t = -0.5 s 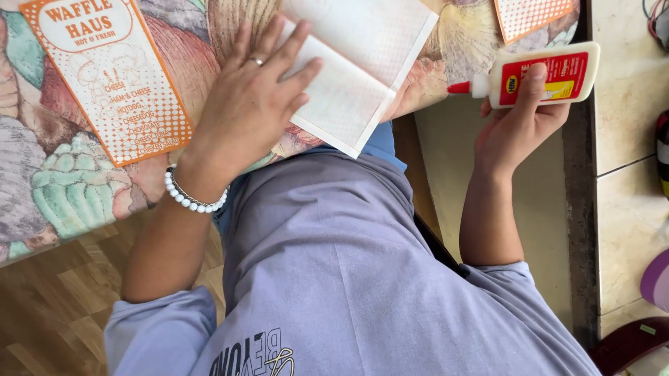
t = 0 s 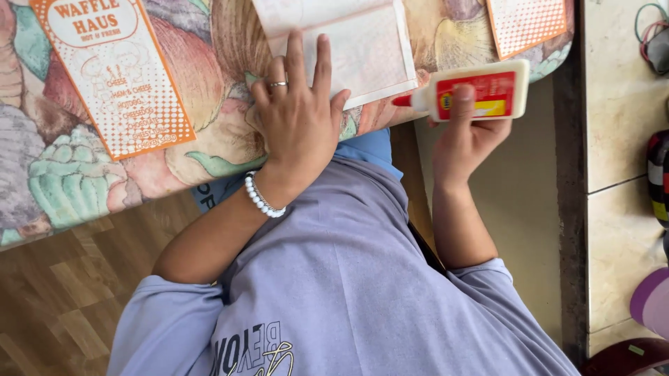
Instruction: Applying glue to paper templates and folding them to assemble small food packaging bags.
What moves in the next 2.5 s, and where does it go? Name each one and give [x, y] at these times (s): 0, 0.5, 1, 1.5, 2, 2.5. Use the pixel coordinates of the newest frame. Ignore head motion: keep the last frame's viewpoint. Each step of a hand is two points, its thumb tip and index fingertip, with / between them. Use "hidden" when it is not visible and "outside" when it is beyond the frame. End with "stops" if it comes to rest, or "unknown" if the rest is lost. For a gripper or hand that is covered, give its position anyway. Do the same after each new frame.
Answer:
white paper bag template: [334, 26] [318, 36] stops
white glue bottle with red label and tip: [470, 94] [390, 101] [362, 102] [342, 109] [374, 98] [421, 83]
left hand: [343, 91]/[324, 41] [296, 115]/[303, 90] [283, 117]/[296, 92] [281, 113]/[293, 91] [285, 115]/[295, 91] [289, 116]/[296, 92]
right hand: [463, 89]/[460, 96] [370, 98]/[378, 108] [343, 101]/[353, 115] [327, 106]/[337, 120] [360, 91]/[369, 113] [409, 74]/[413, 91]

